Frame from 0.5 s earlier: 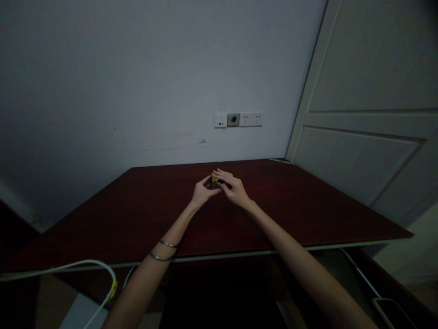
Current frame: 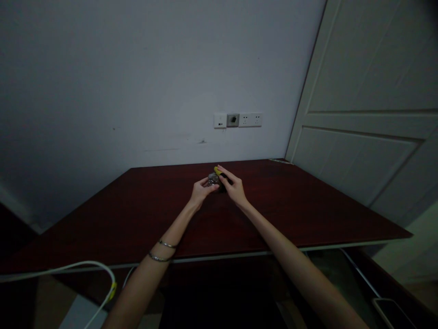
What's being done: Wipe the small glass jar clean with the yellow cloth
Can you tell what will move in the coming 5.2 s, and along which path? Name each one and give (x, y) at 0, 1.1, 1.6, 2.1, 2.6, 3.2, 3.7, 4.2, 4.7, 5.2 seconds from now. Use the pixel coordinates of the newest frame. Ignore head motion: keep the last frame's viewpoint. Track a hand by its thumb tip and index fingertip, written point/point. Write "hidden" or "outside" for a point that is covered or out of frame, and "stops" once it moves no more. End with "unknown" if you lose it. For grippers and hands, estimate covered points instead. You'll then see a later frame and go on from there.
yellow and black cloth: (221, 175) (220, 180) (223, 178) (219, 179) (223, 181) (227, 185) (224, 186) (219, 181) stops
left hand: (219, 186)/(216, 177) (219, 190)/(215, 178) (218, 192)/(214, 180) (221, 193)/(216, 179) (216, 182)/(216, 182) (214, 183)/(211, 175) (221, 195)/(217, 180) (220, 194)/(215, 179) (220, 196)/(215, 178) (223, 199)/(216, 177)
right hand: (222, 177)/(217, 168) (221, 182)/(215, 175) (222, 190)/(210, 184) (220, 180)/(213, 175) (214, 192)/(219, 169) (217, 185)/(226, 168) (215, 185)/(220, 172) (217, 186)/(213, 179) (218, 184)/(215, 174) (217, 176)/(213, 171)

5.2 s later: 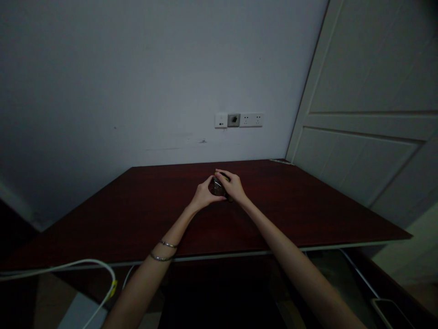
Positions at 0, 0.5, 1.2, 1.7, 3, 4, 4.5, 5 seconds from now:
left hand: (224, 198)/(217, 176) (222, 194)/(218, 178) (224, 194)/(217, 177) (224, 193)/(219, 177) (226, 195)/(219, 178) (216, 182)/(219, 186) (222, 194)/(217, 178) (223, 193)/(216, 178)
right hand: (218, 176)/(215, 170) (215, 183)/(211, 175) (217, 172)/(214, 169) (219, 178)/(214, 172) (223, 170)/(218, 171) (215, 191)/(220, 170) (216, 186)/(221, 172) (220, 179)/(221, 169)

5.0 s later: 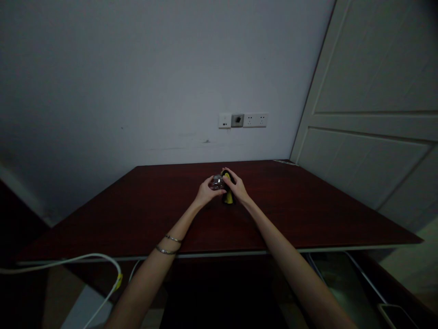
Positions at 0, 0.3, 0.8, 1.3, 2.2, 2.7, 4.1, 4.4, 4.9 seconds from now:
yellow and black cloth: (228, 186) (228, 184) (226, 179) stops

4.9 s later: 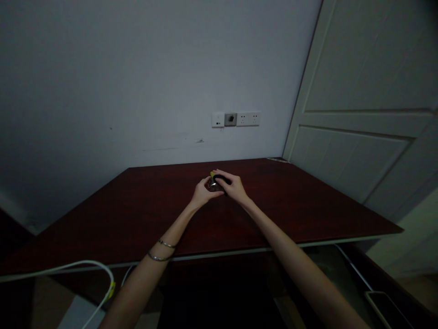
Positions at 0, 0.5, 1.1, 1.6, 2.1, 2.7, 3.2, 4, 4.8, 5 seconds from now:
yellow and black cloth: (220, 178) (217, 176) (225, 184) (220, 181) (224, 184) (224, 187) (220, 181) (219, 178) (214, 180) (213, 179)
left hand: (221, 193)/(215, 178) (221, 192)/(214, 177) (220, 187)/(216, 178) (215, 182)/(217, 184) (218, 189)/(213, 174) stops
right hand: (218, 180)/(213, 174) (215, 178)/(210, 173) (222, 177)/(220, 169) (212, 193)/(218, 170) (215, 186)/(219, 171) (219, 178)/(216, 176) (219, 179)/(215, 171) (216, 173)/(211, 170) (213, 185)/(207, 179) (213, 182)/(206, 176)

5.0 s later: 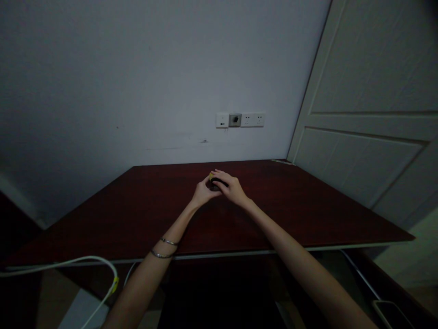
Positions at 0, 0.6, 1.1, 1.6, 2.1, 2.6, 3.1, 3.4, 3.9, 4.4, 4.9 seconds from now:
yellow and black cloth: (217, 179) (225, 180) (223, 178) (218, 179) (218, 179) (228, 184) (224, 183) (226, 184) (225, 185) (223, 181) (219, 179)
left hand: (223, 192)/(218, 176) (224, 193)/(220, 178) (223, 191)/(218, 177) (224, 193)/(218, 177) (222, 192)/(217, 176) (224, 190)/(219, 177) (218, 182)/(219, 186) (216, 182)/(219, 187) (223, 196)/(219, 180) (224, 196)/(219, 177) (223, 194)/(215, 174)
right hand: (216, 182)/(210, 176) (223, 175)/(220, 170) (222, 176)/(218, 170) (218, 185)/(212, 179) (215, 183)/(210, 177) (226, 174)/(224, 169) (216, 194)/(222, 169) (216, 191)/(222, 170) (218, 186)/(223, 171) (219, 184)/(218, 174) (217, 184)/(214, 174)

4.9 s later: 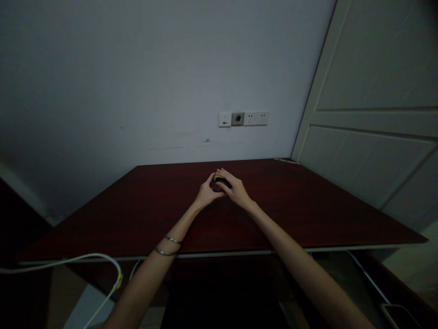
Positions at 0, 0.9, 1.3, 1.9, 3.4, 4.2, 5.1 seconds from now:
yellow and black cloth: (222, 178) (228, 181) (224, 180) (227, 181) (220, 183) (228, 186) (228, 187)
left hand: (226, 194)/(218, 173) (227, 197)/(220, 175) (228, 196)/(221, 175) (227, 192)/(221, 177) (221, 190)/(219, 178) (224, 185)/(220, 176) (224, 194)/(217, 174)
right hand: (219, 184)/(216, 173) (223, 177)/(218, 171) (219, 183)/(215, 175) (224, 178)/(220, 170) (216, 189)/(208, 184) (226, 179)/(225, 168) (221, 185)/(223, 175)

